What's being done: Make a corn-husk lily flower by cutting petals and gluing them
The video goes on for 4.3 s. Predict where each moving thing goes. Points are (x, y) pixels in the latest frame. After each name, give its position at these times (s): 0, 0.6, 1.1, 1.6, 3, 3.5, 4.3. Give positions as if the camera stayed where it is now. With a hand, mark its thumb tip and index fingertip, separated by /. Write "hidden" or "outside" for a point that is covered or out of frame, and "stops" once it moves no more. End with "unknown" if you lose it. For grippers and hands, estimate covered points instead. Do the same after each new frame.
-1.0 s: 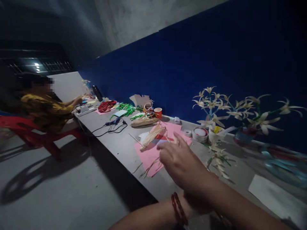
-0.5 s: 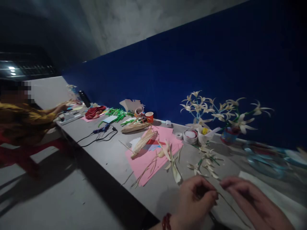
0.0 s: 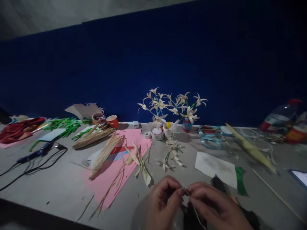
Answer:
thin corn-husk strip: (193, 206) (187, 208) (176, 199) (180, 198) (182, 189) (182, 191) (182, 183)
left hand: (182, 189)/(181, 196) (190, 192)/(186, 203) (181, 181)/(179, 191) (180, 177)/(178, 186) (182, 186)/(178, 186) (181, 189)/(177, 188) (182, 189)/(180, 192)
right hand: (192, 196)/(191, 204) (191, 190)/(196, 200) unknown

